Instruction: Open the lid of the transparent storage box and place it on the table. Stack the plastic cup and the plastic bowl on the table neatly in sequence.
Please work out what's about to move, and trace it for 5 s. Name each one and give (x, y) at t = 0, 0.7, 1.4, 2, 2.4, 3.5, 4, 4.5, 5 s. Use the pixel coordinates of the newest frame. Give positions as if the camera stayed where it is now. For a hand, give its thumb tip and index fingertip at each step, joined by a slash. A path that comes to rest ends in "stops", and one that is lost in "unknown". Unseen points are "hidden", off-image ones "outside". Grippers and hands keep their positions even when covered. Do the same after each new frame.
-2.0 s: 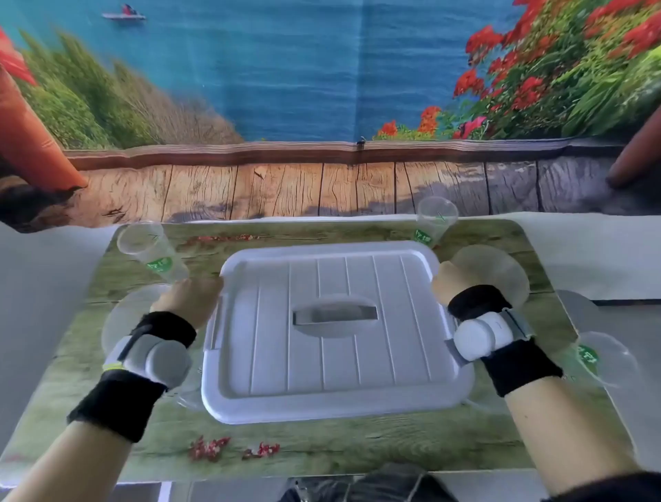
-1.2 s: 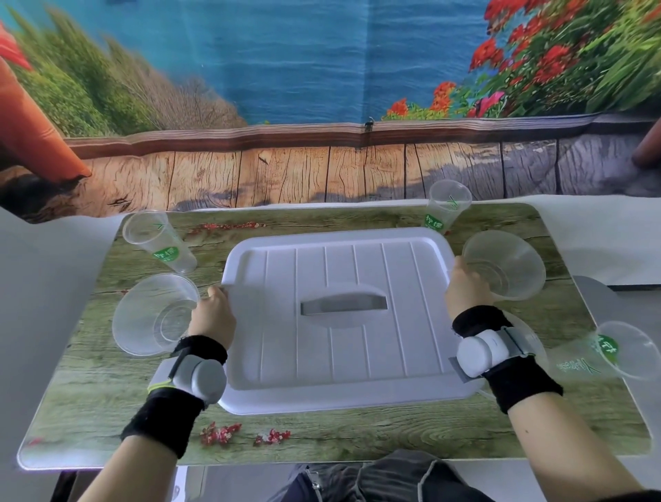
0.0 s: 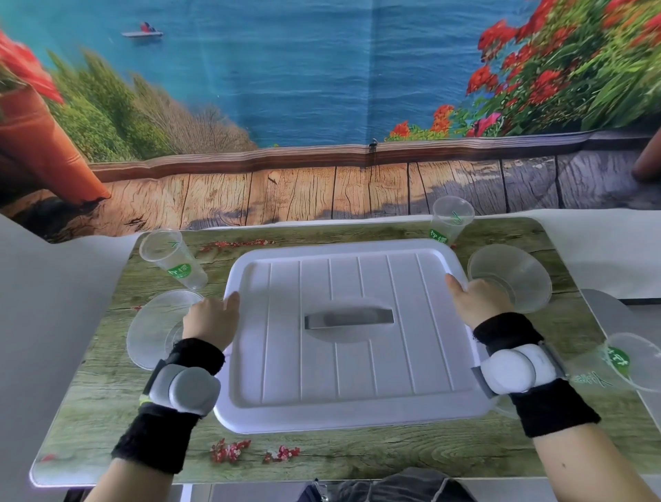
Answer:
white storage box lid: (349, 330) (314, 144) (323, 235) (325, 256) (327, 265) stops
clear plastic cup with green logo: (215, 392) (215, 392) (215, 392) (215, 392) (215, 392) hidden (232, 375) (139, 221) (182, 227)
left hand: (232, 290)/(226, 324) (183, 159)/(176, 160) (236, 229)/(236, 233) (254, 247)/(253, 248) (263, 246)/(261, 249) (184, 439)/(197, 426) (161, 429)/(175, 431) (101, 289)/(107, 276) (134, 283)/(141, 271)
right hand: (451, 272)/(467, 310) (436, 103)/(457, 105) (379, 214)/(402, 219) (377, 245)/(394, 244) (373, 228)/(385, 229) unknown

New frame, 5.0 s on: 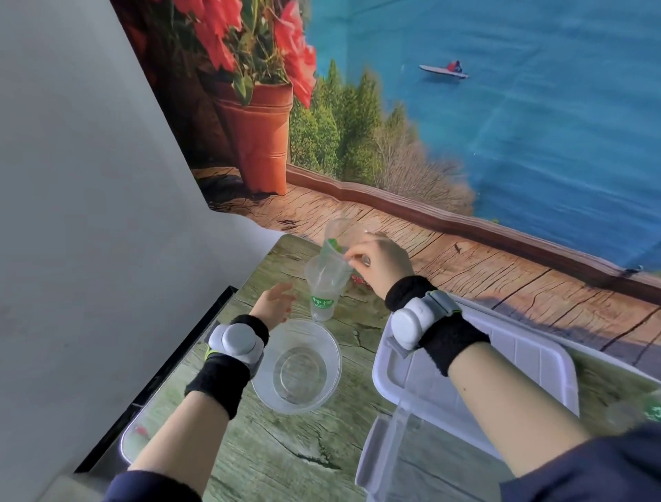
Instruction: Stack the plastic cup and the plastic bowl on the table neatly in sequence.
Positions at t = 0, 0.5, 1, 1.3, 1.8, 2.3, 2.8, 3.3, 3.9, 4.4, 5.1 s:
clear plastic cup with green logo: (336, 252) (331, 292) (379, 261) (515, 287) outside outside outside outside outside outside outside
clear plastic cup with green logo: (324, 291) (330, 302) (384, 275) (520, 308) outside outside outside outside outside outside outside
left hand: (285, 303)/(292, 289) (306, 299)/(319, 281) (362, 252)/(367, 241) (499, 291)/(517, 294) (646, 465)/outside outside outside outside outside outside outside
right hand: (350, 257)/(347, 256) (361, 289)/(345, 282) (419, 262)/(411, 246) (586, 322)/(596, 293) outside outside unknown

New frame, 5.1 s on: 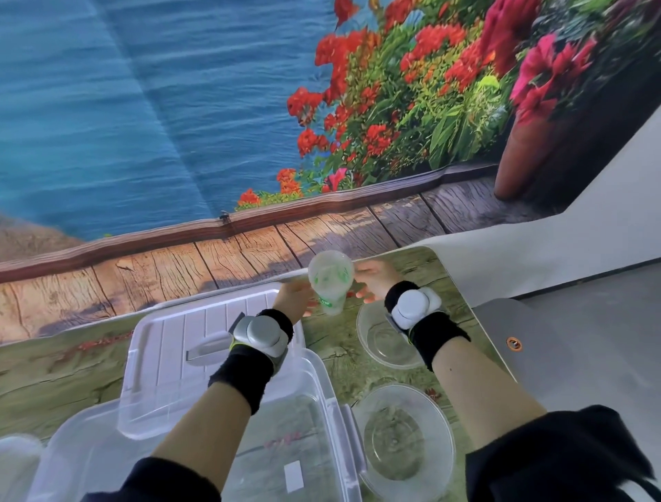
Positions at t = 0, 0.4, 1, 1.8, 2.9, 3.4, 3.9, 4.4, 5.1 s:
clear plastic bowl: (390, 335) (390, 335) (416, 325) (437, 408) (440, 407) (426, 423) (413, 343) (88, 394) outside
clear plastic bowl: (401, 442) (401, 442) (401, 442) (401, 442) (401, 442) (425, 430) (414, 349) (97, 397) outside
left hand: (312, 291)/(321, 286) (346, 306)/(352, 311) (379, 325)/(381, 333) (403, 367)/(381, 411) (404, 395)/(384, 403) (396, 406)/(383, 415) (345, 342)/(354, 354) outside/(1, 436) outside
right hand: (354, 276)/(352, 270) (428, 314)/(430, 302) (459, 350)/(455, 333) (486, 406)/(495, 422) (493, 409)/(497, 425) (475, 432)/(471, 435) (474, 330)/(469, 327) (161, 339)/(164, 348) outside/(15, 464)

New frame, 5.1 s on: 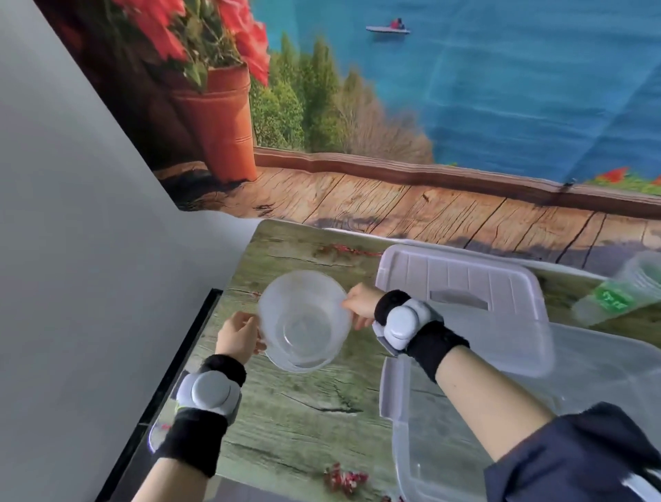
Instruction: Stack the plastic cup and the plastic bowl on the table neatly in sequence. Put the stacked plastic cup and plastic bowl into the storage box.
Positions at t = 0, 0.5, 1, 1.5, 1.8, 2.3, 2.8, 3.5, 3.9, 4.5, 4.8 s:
clear plastic cup with green logo: (625, 287) (625, 287) (625, 287) (625, 287) (625, 287) (625, 287) (625, 287) (656, 286) outside (582, 337) (511, 398)
clear plastic cup with green logo: (619, 291) (619, 291) (619, 291) (619, 291) (619, 291) (619, 291) (619, 291) (647, 291) outside (568, 346) (505, 407)
clear plastic cup with green logo: (611, 296) (611, 296) (611, 296) (611, 296) (611, 296) (611, 296) (611, 296) (639, 297) outside (563, 357) (504, 417)
clear plastic cup with green logo: (603, 301) (603, 301) (603, 301) (603, 301) (603, 301) (603, 301) (603, 301) (630, 304) outside (556, 369) (502, 428)
clear plastic bowl: (305, 318) (306, 329) (336, 269) (561, 341) (576, 422) (554, 436) stops
clear plastic bowl: (305, 322) (304, 329) (341, 271) (597, 354) (607, 435) (566, 441) (550, 438) stops
clear plastic bowl: (301, 340) (306, 336) (336, 276) (559, 349) (571, 428) (548, 439) stops
left hand: (257, 318)/(260, 321) (270, 340)/(270, 335) (290, 261)/(289, 259) (504, 304)/(513, 321) (539, 396)/(534, 414) (521, 426)/(510, 430) (612, 317)/(620, 319) (652, 291)/(639, 280) outside/(654, 208) (507, 301)/(520, 274) (457, 340)/(471, 327)
right hand: (342, 305)/(347, 316) (334, 324)/(341, 325) (385, 262)/(382, 279) (658, 317)/(639, 338) (630, 393)/(643, 431) (610, 414)/(618, 432) outside outside/(657, 299) outside (560, 281)/(562, 299) (506, 343)/(492, 344)

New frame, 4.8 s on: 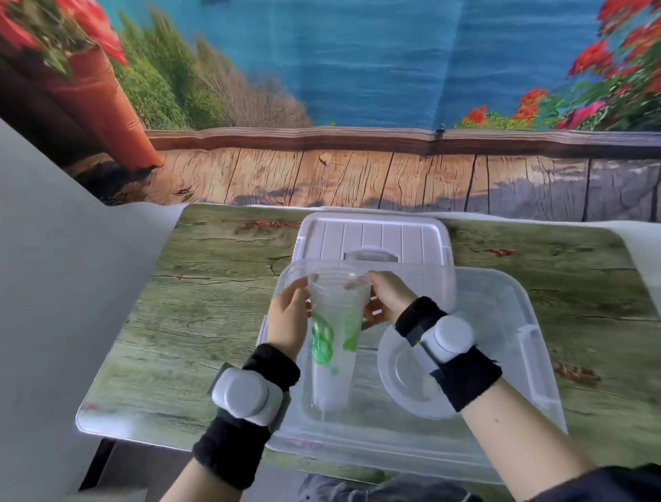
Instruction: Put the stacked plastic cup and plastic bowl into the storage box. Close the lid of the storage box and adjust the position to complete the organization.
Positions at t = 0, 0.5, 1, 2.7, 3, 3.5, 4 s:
white storage box lid: (372, 261) (372, 261) (372, 261) (378, 217) (386, 246) (393, 311) (394, 315)
clear plastic cup with green logo: (336, 331) (332, 359) (341, 353) stops
clear plastic cup with green logo: (335, 341) (334, 367) (341, 361) stops
clear plastic cup with green logo: (334, 350) (335, 374) (342, 367) stops
clear plastic cup with green logo: (333, 359) (336, 382) (342, 375) stops
left hand: (305, 289)/(322, 275) (309, 337)/(311, 323) (290, 250)/(309, 242) (266, 193)/(269, 207) (259, 232)/(266, 255) (266, 279)/(260, 317) (281, 282)/(259, 317)
right hand: (360, 286)/(348, 289) (359, 322)/(353, 333) (429, 241)/(422, 252) (470, 193)/(470, 221) (510, 235)/(503, 275) (534, 315)/(536, 347) (523, 304)/(545, 328)

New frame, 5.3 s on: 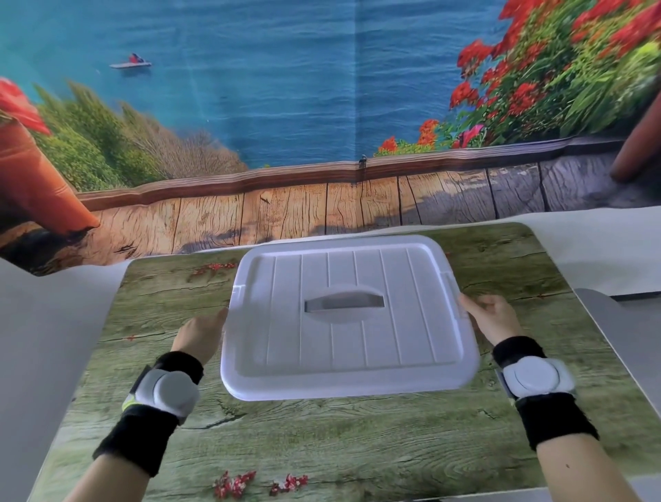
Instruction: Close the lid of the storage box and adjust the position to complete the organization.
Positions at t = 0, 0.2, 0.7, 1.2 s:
left hand: (225, 310)/(225, 324) (242, 306)/(250, 317) (249, 327)/(243, 335) (239, 320)/(238, 331)
right hand: (456, 295)/(466, 302) (440, 298)/(441, 309) (442, 301)/(443, 304) (452, 295)/(446, 307)

